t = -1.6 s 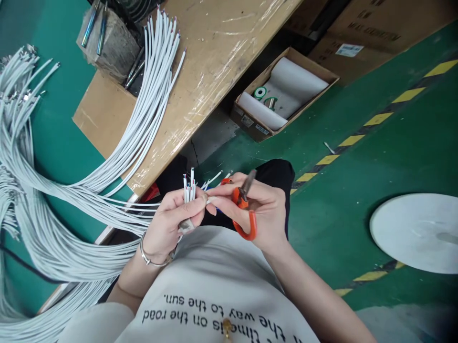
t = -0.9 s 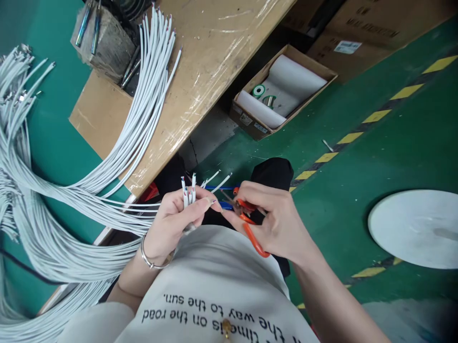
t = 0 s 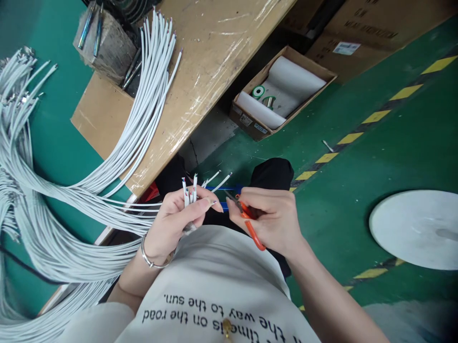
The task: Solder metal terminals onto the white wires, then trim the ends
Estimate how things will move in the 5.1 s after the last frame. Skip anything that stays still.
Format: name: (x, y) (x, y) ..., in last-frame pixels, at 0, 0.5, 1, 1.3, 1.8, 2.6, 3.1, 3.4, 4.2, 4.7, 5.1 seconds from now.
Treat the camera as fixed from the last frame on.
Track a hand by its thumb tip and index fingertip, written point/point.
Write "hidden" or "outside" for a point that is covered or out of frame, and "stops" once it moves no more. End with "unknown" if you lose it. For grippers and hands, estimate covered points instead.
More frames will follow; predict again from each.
orange-handled scissors: (245, 212) (243, 214) (241, 216) (240, 214) (240, 214) (237, 212) (322, 183) (343, 183) (279, 207) (272, 199) (251, 197)
left hand: (214, 197)/(217, 210) (216, 196)/(214, 200) (218, 197)/(211, 198) (218, 199)/(212, 198) (220, 201)/(213, 200) (221, 199)/(216, 203) (211, 194)/(217, 196) (204, 194)/(213, 191) (222, 203)/(212, 206) (218, 200)/(219, 207) (225, 210)/(223, 221)
right hand: (229, 203)/(263, 222) (234, 208)/(266, 227) (238, 208)/(265, 230) (239, 206)/(261, 230) (240, 206)/(262, 230) (235, 199)/(250, 224) (286, 175)/(291, 203) (301, 173)/(305, 204) (242, 200)/(242, 201) (239, 195)/(246, 207) (215, 197)/(217, 195)

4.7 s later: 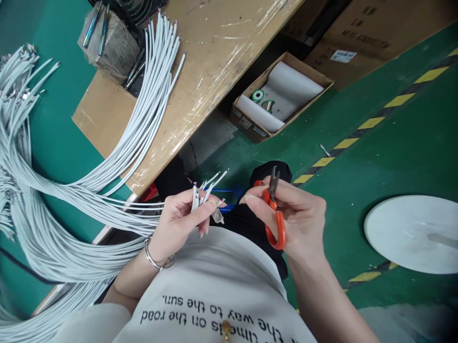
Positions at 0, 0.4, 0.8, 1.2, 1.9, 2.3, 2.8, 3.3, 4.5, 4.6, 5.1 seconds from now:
orange-handled scissors: (272, 200) (252, 197) (257, 199) (301, 199) (250, 228) (252, 228) (252, 225) (247, 228) (439, 249) outside (282, 205)
bunch of white wires: (119, 214) (120, 216) (120, 216) (121, 215) (134, 216) (134, 216) (133, 216) (134, 217) (125, 218) (125, 218) (126, 213)
left hand: (218, 200)/(219, 207) (225, 210)/(223, 221) (222, 207)/(227, 212) (208, 194)/(217, 200) (232, 210)/(232, 214) (233, 212)/(234, 214) (233, 211)/(233, 212) (235, 212)/(227, 224) (215, 212)/(210, 226) (219, 208)/(216, 220) (227, 203)/(227, 210)
right hand: (239, 195)/(246, 207) (216, 196)/(217, 195) (217, 201)/(241, 215) (264, 187)/(278, 207) (233, 222)/(265, 238) (235, 219)/(266, 237) (245, 219)/(269, 236) (242, 223)/(262, 238) unknown

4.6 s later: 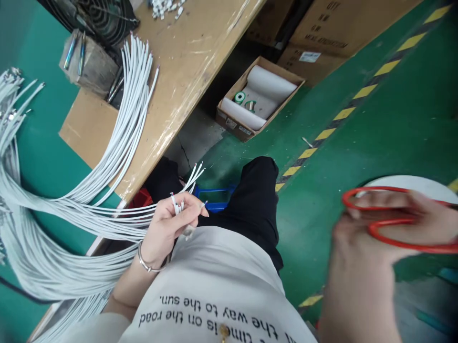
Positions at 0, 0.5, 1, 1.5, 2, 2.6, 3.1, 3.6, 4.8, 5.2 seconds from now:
orange-handled scissors: (404, 219) (259, 196) (241, 213) (234, 218) (235, 219) (237, 214) (233, 216) (232, 216) (262, 189) (234, 213)
left hand: (200, 204)/(201, 216) (206, 198)/(208, 205) (209, 199)/(213, 206) (214, 204)/(212, 207) (213, 203)/(214, 207) (204, 195)/(209, 204) (202, 196)/(206, 206) (204, 196)/(210, 206) (202, 194)/(207, 203) (205, 198)/(210, 204)
right hand: (439, 181)/(398, 214) (235, 191)/(235, 202) (219, 210)/(243, 219) (227, 215)/(244, 222) (227, 213)/(250, 223) (225, 206)/(253, 222) (225, 211)/(249, 227) (227, 210)/(249, 227) (239, 181)/(256, 206) (221, 211)/(243, 221)

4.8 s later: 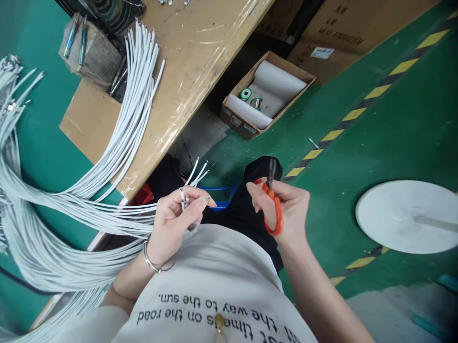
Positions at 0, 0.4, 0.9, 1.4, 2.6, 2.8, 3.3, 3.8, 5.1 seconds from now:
orange-handled scissors: (270, 191) (240, 216) (239, 219) (240, 221) (238, 220) (242, 213) (240, 197) (345, 163) (246, 193)
left hand: (207, 196)/(212, 205) (210, 200)/(215, 206) (213, 204)/(215, 208) (215, 204)/(216, 213) (215, 206)/(217, 212) (214, 202)/(217, 210) (214, 200)/(201, 206) (206, 194)/(210, 197) (211, 202)/(201, 211)
right hand: (246, 182)/(262, 209) (225, 213)/(249, 224) (228, 216)/(252, 227) (233, 216)/(258, 228) (233, 214)/(256, 227) (231, 204)/(261, 226) (210, 200)/(210, 199) (297, 150)/(311, 198) (206, 199)/(208, 203)

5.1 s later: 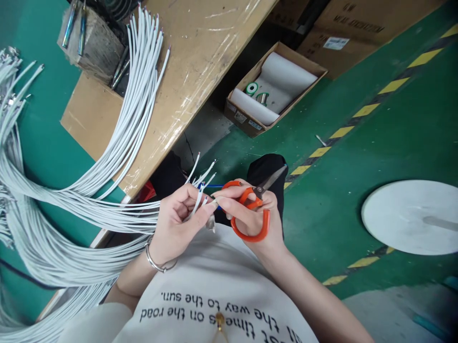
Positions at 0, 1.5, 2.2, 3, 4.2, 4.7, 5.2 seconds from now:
orange-handled scissors: (255, 194) (249, 205) (239, 214) (238, 213) (238, 212) stops
left hand: (217, 203)/(206, 211) (210, 196)/(213, 195) (213, 201)/(212, 201) (214, 201)/(213, 201) (216, 201)/(214, 200) stops
right hand: (212, 199)/(214, 204) (218, 203)/(239, 213) (234, 208)/(258, 230) (235, 204)/(255, 228) (237, 204)/(254, 227) (235, 202)/(251, 225) (232, 202)/(245, 225)

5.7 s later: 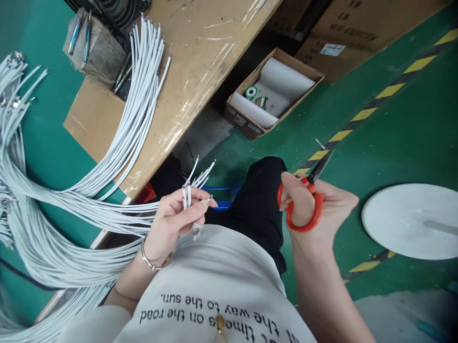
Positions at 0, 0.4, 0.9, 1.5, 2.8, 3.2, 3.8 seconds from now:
orange-handled scissors: (308, 184) (264, 206) (252, 210) (275, 206) (280, 188) (261, 202) (256, 211)
left hand: (211, 201)/(212, 203) (211, 201)/(210, 201) (215, 206)/(213, 205) (202, 196)/(211, 193) (220, 207)/(217, 214) (224, 210)/(218, 219) (214, 200)/(220, 203)
right hand: (281, 174)/(287, 204) (237, 192)/(262, 215) (234, 201)/(258, 220) (248, 193)/(276, 215) (240, 186)/(241, 186) (215, 205)/(226, 213) (223, 210)/(249, 222)

